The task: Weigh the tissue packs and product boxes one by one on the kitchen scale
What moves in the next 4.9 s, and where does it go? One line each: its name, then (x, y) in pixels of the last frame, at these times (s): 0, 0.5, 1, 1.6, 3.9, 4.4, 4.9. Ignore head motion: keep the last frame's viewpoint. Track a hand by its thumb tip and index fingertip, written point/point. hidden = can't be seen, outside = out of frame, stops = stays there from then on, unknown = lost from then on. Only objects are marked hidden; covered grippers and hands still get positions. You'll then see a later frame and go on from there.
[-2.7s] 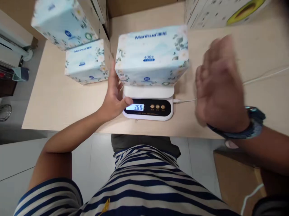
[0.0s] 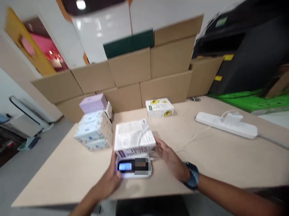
white Super Meal box with purple label: (146, 119) (137, 133) (146, 131) (143, 129) (138, 132) (110, 185) (91, 169)

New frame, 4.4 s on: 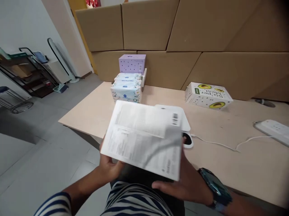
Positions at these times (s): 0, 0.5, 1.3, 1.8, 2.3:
white Super Meal box with purple label: (144, 138) (119, 121) (131, 116) stops
avocado Super Meal box: (209, 95) (209, 95) (208, 90) (216, 91) (184, 109)
left hand: (126, 159)/(113, 133) (107, 130)/(99, 117) (197, 107)/(187, 94) (214, 92)/(207, 94) (179, 109)/(166, 104)
right hand: (151, 187)/(169, 141) (137, 148)/(137, 121) (226, 84)/(228, 85) (229, 83)/(226, 85) (196, 104)/(193, 103)

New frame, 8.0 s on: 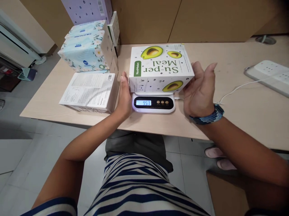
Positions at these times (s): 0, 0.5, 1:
avocado Super Meal box: (160, 68) (113, 81) outside

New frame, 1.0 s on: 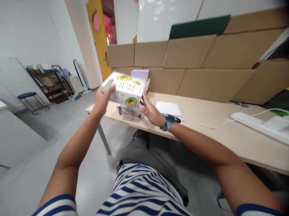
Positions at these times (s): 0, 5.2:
avocado Super Meal box: (124, 89) (182, 84)
left hand: (114, 83)/(113, 81) (170, 85)/(174, 84)
right hand: (141, 107)/(141, 84) (200, 85)/(194, 82)

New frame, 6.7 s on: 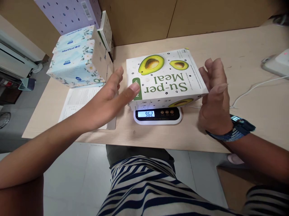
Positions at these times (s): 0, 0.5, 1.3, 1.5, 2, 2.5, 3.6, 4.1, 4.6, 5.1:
white Super Meal box with purple label: (84, 105) (84, 105) (84, 105) (84, 105) (84, 105) (84, 105) (65, 129) (165, 76) (158, 72) (159, 69)
avocado Super Meal box: (165, 78) (165, 78) (165, 78) (205, 49) (229, 46) (202, 28) (209, 35) stops
left hand: (138, 84)/(126, 66) (140, 84)/(125, 65) (136, 75)/(142, 79) (201, 35)/(189, 32) (239, 18)/(219, 32) (85, 115)/(87, 92) outside/(46, 124) (124, 75)/(143, 63) (120, 83)/(125, 71) (119, 86)/(130, 72)
right hand: (222, 93)/(216, 60) (222, 90)/(216, 58) (224, 75)/(211, 54) outside/(244, 22) (231, 49)/(234, 30) (185, 52)/(183, 31) (116, 103)/(89, 114) (272, 47)/(195, 70) (241, 61)/(215, 55) (249, 75)/(241, 53)

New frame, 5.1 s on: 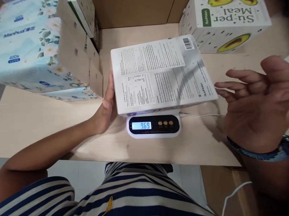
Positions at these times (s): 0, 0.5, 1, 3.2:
white Super Meal box with purple label: (162, 76) (162, 76) (162, 76) outside
right hand: (286, 99)/(272, 63) (263, 91)/(257, 61) (270, 84)/(248, 63) (253, 7)/outside

